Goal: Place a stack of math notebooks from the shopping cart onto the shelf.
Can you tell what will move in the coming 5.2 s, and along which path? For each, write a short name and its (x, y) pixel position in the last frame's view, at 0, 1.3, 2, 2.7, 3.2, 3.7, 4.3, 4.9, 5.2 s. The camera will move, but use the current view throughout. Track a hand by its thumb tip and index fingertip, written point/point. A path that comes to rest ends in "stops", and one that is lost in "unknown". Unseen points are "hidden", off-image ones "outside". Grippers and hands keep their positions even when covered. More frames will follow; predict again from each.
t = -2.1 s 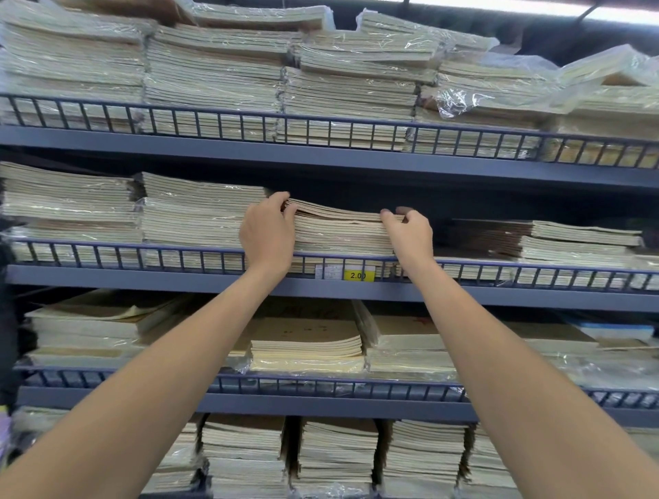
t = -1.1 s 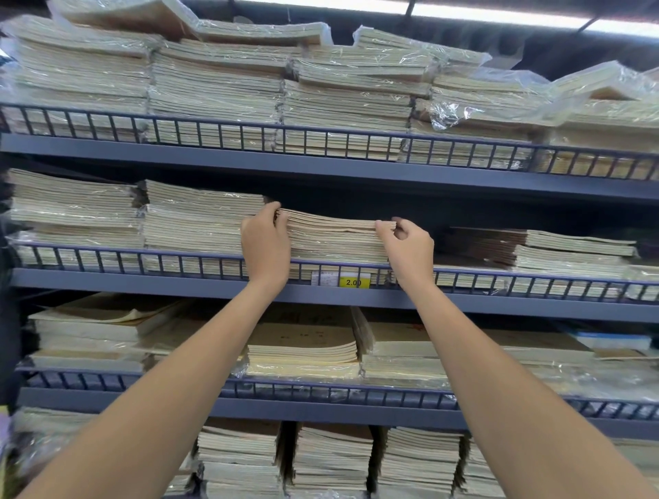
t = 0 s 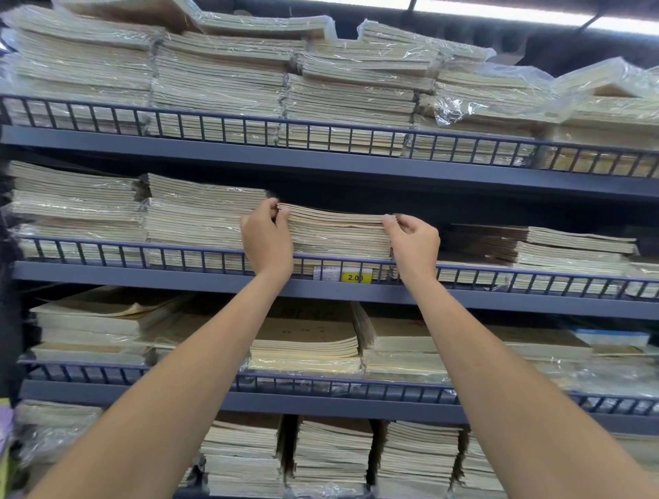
left hand: (282, 207)/(277, 200) (284, 219)/(275, 199) (363, 449)/(356, 432) outside outside outside outside outside outside
right hand: (387, 216)/(394, 212) (396, 225)/(389, 225) (432, 449)/(424, 458) outside outside outside outside outside (588, 493)/(572, 488)

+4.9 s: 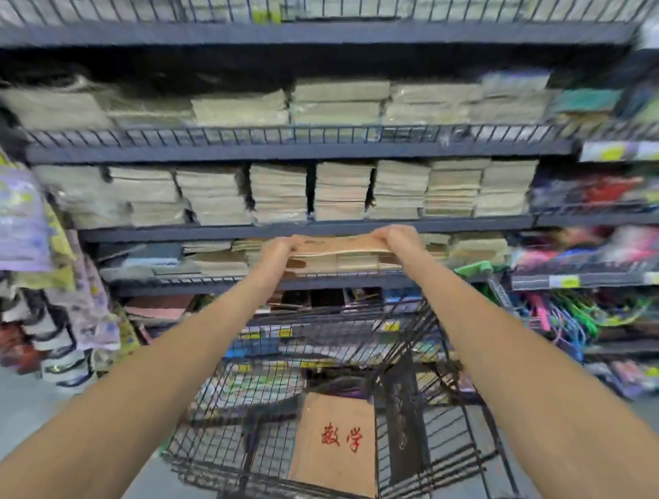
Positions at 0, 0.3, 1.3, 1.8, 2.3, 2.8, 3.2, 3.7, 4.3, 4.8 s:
stack of brown math notebooks: (340, 246) (345, 121) outside outside outside stops
stack of brown math notebooks: (336, 442) (336, 442) (336, 442) (336, 442) (336, 442) (336, 442) (336, 442) (336, 442) (336, 406) (326, 393)
left hand: (301, 245)/(306, 243) (279, 111)/(296, 122) outside outside outside (314, 205)/(306, 200) (323, 341)/(320, 343) (317, 429)/(311, 430) (320, 451)/(316, 451) (304, 420)/(307, 421)
right hand: (374, 238)/(370, 240) (387, 111)/(383, 115) outside outside outside (353, 199)/(347, 204) (370, 339)/(367, 340) (362, 428)/(360, 429) (363, 453)/(362, 453) (363, 435)/(361, 423)

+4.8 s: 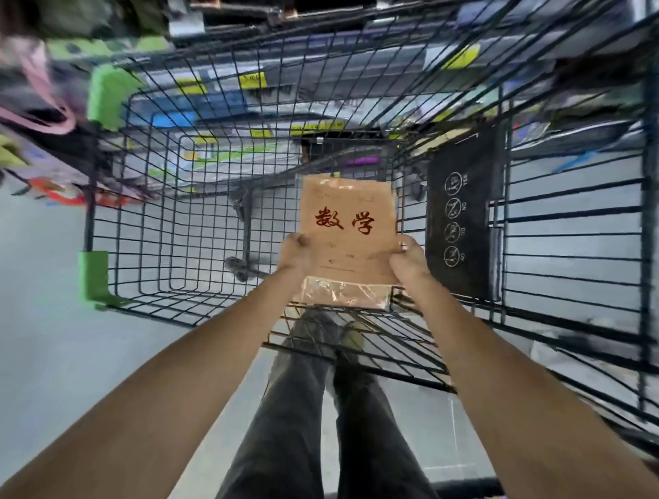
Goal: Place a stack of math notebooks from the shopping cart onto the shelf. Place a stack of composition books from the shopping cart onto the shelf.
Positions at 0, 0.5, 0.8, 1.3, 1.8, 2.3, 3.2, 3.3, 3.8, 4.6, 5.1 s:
stack of brown math notebooks: (348, 233) (359, 178) outside hidden hidden hidden hidden hidden hidden hidden hidden
left hand: (308, 239)/(312, 239) (295, 194)/(296, 174) outside unknown
right hand: (395, 257)/(390, 237) (442, 187)/(417, 171) outside unknown

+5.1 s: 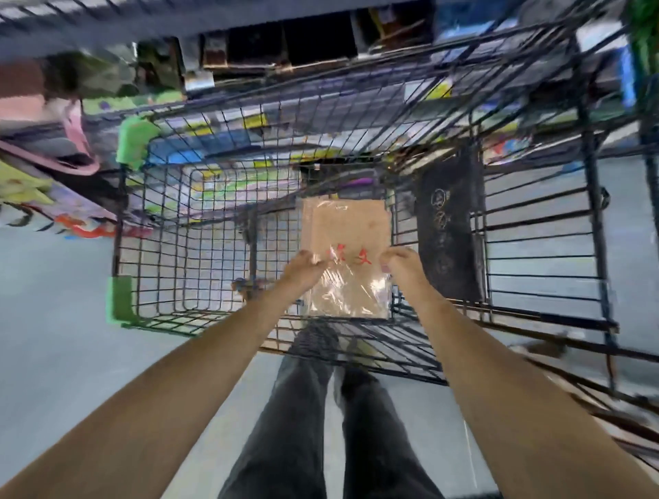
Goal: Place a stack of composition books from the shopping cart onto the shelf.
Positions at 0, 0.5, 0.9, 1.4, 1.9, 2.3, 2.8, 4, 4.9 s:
stack of brown composition books: (348, 257) (344, 253) (341, 253) (339, 252) (361, 238) (439, 78) hidden hidden hidden
left hand: (328, 260)/(314, 257) (321, 285)/(308, 272) (307, 279)/(301, 276) (301, 256)/(299, 255) (309, 235)/(315, 231) (274, 57)/(297, 66) unknown
right hand: (384, 266)/(377, 260) (376, 280)/(382, 278) (370, 278)/(373, 284) (374, 282)/(377, 267) (406, 228)/(403, 219) (623, 20)/(572, 32) unknown

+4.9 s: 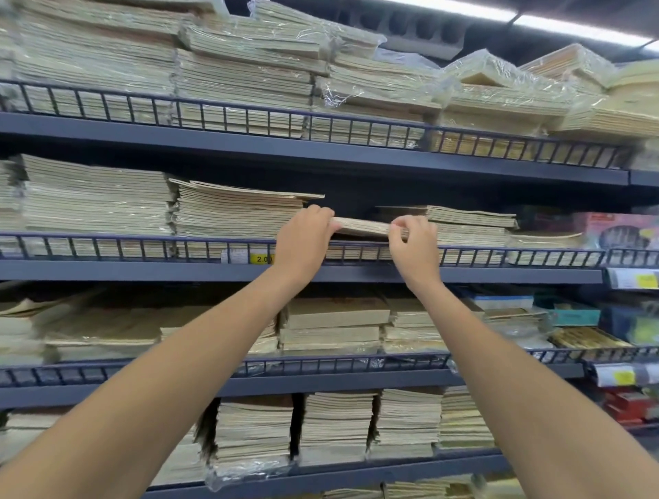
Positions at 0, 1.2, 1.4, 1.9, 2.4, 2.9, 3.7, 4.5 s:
stack of brown math notebooks: (237, 192) (237, 192) (237, 192) (218, 192) (218, 192) (215, 192) (218, 193) hidden
stack of brown math notebooks: (253, 189) (266, 193) (259, 192) (247, 192) (248, 191) (247, 192) (245, 190) hidden
left hand: (338, 216)/(330, 214) (245, 186)/(227, 167) (224, 177)/(188, 160) (196, 174)/(187, 173) (189, 183)/(189, 177) (187, 181)/(188, 180) (182, 192)/(183, 178) (306, 455)/(306, 433)
right hand: (393, 223)/(392, 223) (310, 190)/(340, 180) (288, 187)/(331, 183) (285, 186)/(295, 193) (299, 187)/(309, 193) (298, 189)/(307, 191) (302, 200)/(305, 196) (377, 440)/(365, 430)

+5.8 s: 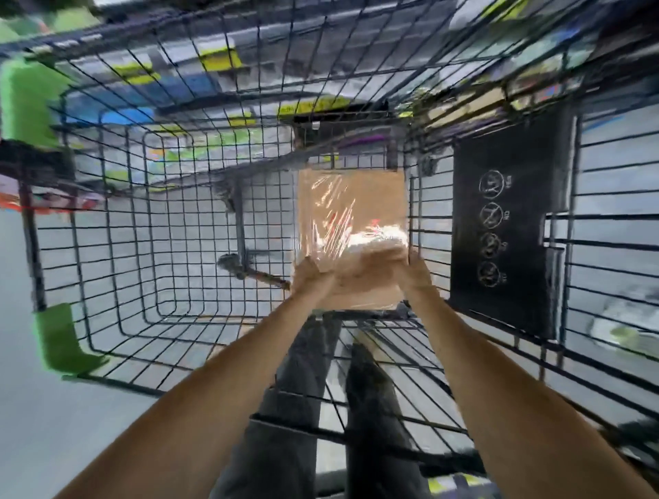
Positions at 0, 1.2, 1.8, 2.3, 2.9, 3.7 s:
stack of brown composition books: (355, 239) (347, 235) outside hidden hidden hidden
left hand: (328, 276)/(309, 256) (294, 249)/(290, 235) (283, 258)/(312, 224) unknown
right hand: (400, 261)/(403, 258) (396, 250)/(396, 230) (546, 215)/(529, 206) unknown

